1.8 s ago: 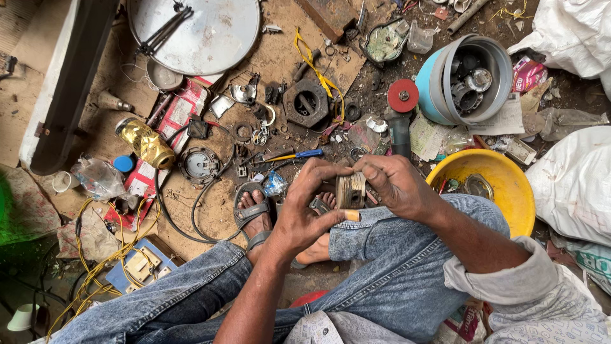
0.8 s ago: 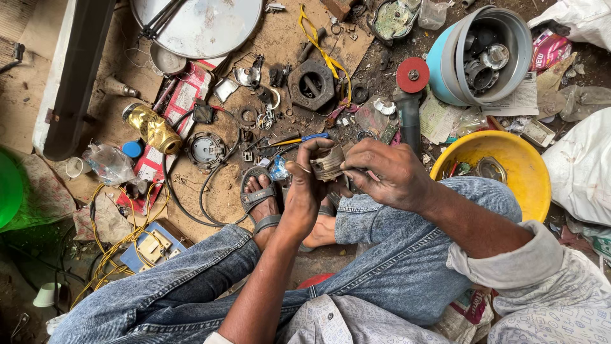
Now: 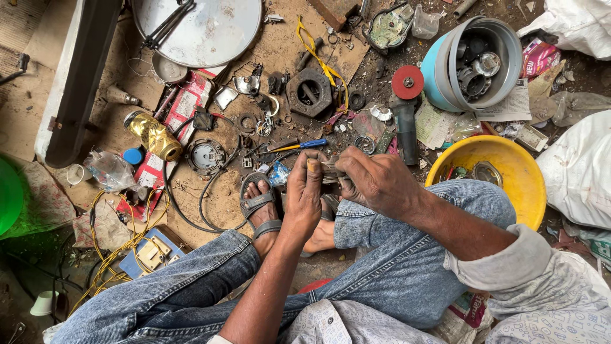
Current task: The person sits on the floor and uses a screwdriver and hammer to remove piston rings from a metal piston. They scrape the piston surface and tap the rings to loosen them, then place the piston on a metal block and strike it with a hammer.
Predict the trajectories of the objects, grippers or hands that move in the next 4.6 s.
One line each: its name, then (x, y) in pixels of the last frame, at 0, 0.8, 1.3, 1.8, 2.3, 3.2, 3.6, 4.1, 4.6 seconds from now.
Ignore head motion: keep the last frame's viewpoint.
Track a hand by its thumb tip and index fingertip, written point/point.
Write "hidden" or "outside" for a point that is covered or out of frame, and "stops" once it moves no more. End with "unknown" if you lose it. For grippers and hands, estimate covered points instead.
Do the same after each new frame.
grooved metal piston: (329, 174) (330, 174) (328, 170) (323, 187) (320, 176) (322, 175) (324, 175) (322, 178) (335, 172)
left hand: (315, 162)/(327, 164) (322, 164)/(328, 164) (307, 159)/(325, 166) (313, 158)/(335, 170) (294, 155)/(327, 161) (284, 157)/(318, 164) (289, 157)/(324, 157) (281, 169)/(320, 167) (348, 178)/(334, 159)
right hand: (341, 191)/(342, 165) (342, 187)/(341, 170) (337, 198)/(338, 174) (336, 187)/(332, 175) (335, 175)/(336, 164) (343, 177)/(342, 169) (339, 176)/(336, 169) (342, 176)/(338, 173) (356, 166)/(354, 161)

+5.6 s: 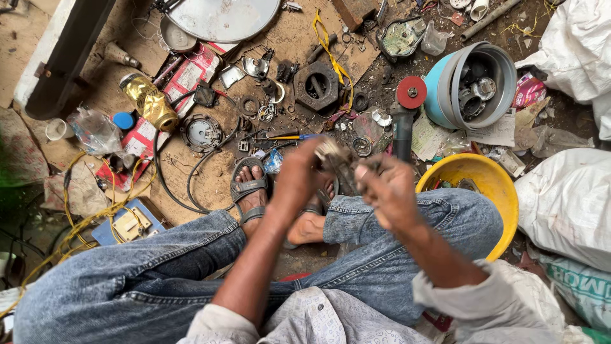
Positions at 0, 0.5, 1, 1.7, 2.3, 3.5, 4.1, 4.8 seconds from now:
grooved metal piston: (333, 157) (339, 164) (349, 177) (351, 166) (327, 176) (235, 164) stops
yellow screwdriver with blue handle: (289, 138) (289, 138) (289, 138) (289, 138) (289, 138) (290, 133) (285, 132) (329, 171)
left hand: (338, 173)/(334, 142) (340, 178)/(339, 147) (351, 202)/(352, 153) (337, 145)/(348, 140) (306, 130)/(338, 161) (197, 153)/(229, 147) (193, 152)/(236, 145) (181, 147)/(242, 147)
right hand: (359, 174)/(358, 169) (370, 166)/(371, 142) (364, 176)/(358, 151) (352, 193)/(368, 143) (356, 196)/(373, 159) (302, 139)/(303, 137) (306, 128)/(299, 117) (347, 187)/(339, 164)

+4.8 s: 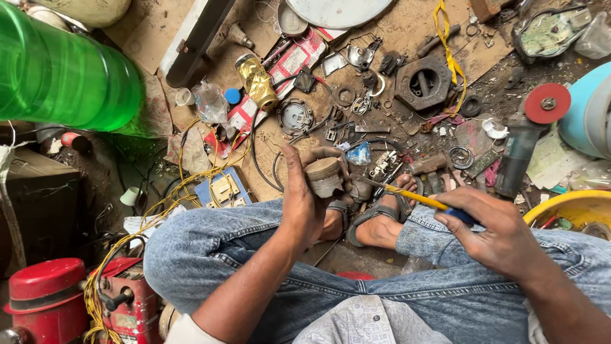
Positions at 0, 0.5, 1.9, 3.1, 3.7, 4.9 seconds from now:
grooved metal piston: (325, 177) (334, 182) (343, 180) (326, 196) (326, 193) (327, 198)
yellow screwdriver with blue handle: (423, 200) (418, 200) (415, 201) (398, 222) (397, 222) (399, 216)
left hand: (283, 150)/(336, 156) (360, 198)/(341, 161) (316, 164)/(340, 165) (284, 159)/(328, 181) (286, 163)/(330, 186) (296, 166)/(330, 182)
right hand: (440, 223)/(437, 196) (449, 222)/(436, 195) (446, 225)/(436, 202) (445, 247)/(418, 222) (446, 248)/(416, 221) (430, 239)/(417, 217)

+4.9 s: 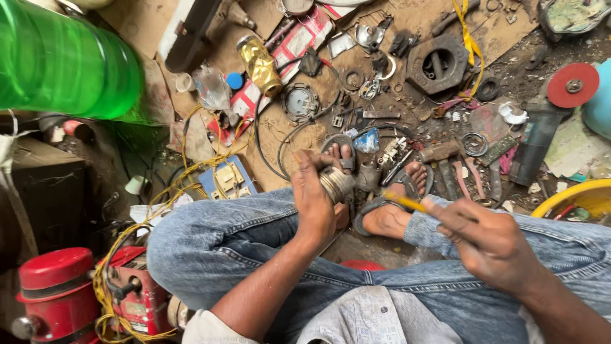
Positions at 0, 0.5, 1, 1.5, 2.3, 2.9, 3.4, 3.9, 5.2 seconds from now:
grooved metal piston: (335, 183) (332, 177) (331, 176) (332, 178) (332, 181) (339, 187) (339, 186) (334, 180) (402, 210)
yellow screwdriver with blue handle: (411, 204) (400, 209) (400, 208) (399, 209) (395, 211) (400, 211) (400, 212) (396, 209) (390, 232)
left hand: (303, 150)/(338, 166) (296, 146)/(334, 164) (294, 149)/(334, 165) (294, 151)/(333, 167) (297, 148)/(337, 170) (316, 145)/(349, 177) (315, 143)/(346, 172) (308, 138)/(338, 166) (398, 185)/(402, 201)
right hand: (443, 229)/(431, 206) (450, 239)/(417, 208) (449, 237)/(417, 207) (452, 239)/(418, 206) (424, 236)/(406, 210) (443, 233)/(413, 209) (439, 233)/(412, 209) (419, 233)/(402, 209) (408, 245)/(411, 212)

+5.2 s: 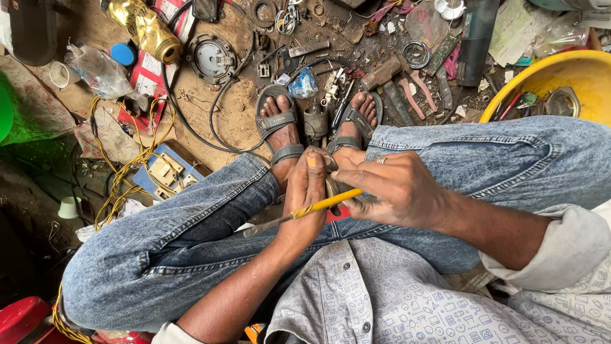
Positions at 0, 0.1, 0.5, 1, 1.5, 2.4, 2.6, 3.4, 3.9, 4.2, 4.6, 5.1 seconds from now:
grooved metal piston: (330, 177) (331, 177) (331, 182) (335, 191) (328, 188) (248, 178) (303, 202) (246, 182) (233, 182) (256, 193) (226, 179) (262, 180)
yellow screwdriver with blue handle: (325, 204) (324, 204) (317, 220) (324, 241) (323, 219) (327, 177) (326, 148) (326, 178) (320, 187) (326, 158) (317, 180) (319, 171)
left hand: (315, 153)/(330, 166) (316, 153)/(328, 168) (317, 153)/(327, 167) (328, 159)/(344, 171) (319, 153)/(338, 181) (172, 162)/(247, 160) (231, 166)/(293, 166) (168, 166)/(242, 164) (161, 188)/(229, 166) (205, 206)/(256, 168) (148, 180)/(210, 160) (204, 175)/(245, 151)
right hand: (347, 210)/(338, 177) (345, 213)/(338, 176) (345, 196)/(337, 174) (347, 205)/(344, 193) (350, 210)/(340, 188) (381, 185)/(336, 170) (370, 172)/(340, 147) (376, 183)/(332, 171) (350, 200)/(321, 178) (350, 181)/(331, 156) (358, 191)/(328, 173) (354, 190)/(329, 169)

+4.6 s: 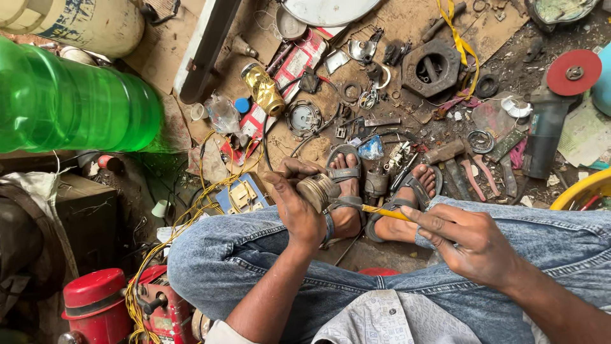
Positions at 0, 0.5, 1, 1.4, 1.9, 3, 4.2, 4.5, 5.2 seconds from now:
grooved metal piston: (318, 192) (348, 200) (327, 193) (331, 193) (329, 185) (335, 177) (335, 180) (337, 180) (365, 204)
yellow screwdriver with blue handle: (392, 214) (394, 207) (395, 212) (399, 212) (399, 210) (404, 211) (400, 209) (401, 210) (398, 199)
left hand: (266, 177)/(308, 175) (308, 183)/(338, 174) (278, 168)/(327, 175) (288, 174)/(333, 182) (287, 177)/(322, 172) (299, 165)/(325, 166) (304, 165)/(322, 170) (305, 162)/(325, 167) (335, 176)/(356, 178)
right hand: (428, 235)/(405, 210) (423, 234)/(404, 208) (428, 236)/(407, 207) (441, 233)/(414, 209) (433, 235)/(411, 207) (424, 235)/(407, 210) (425, 235)/(408, 209) (421, 233)/(407, 208) (404, 229)/(405, 201)

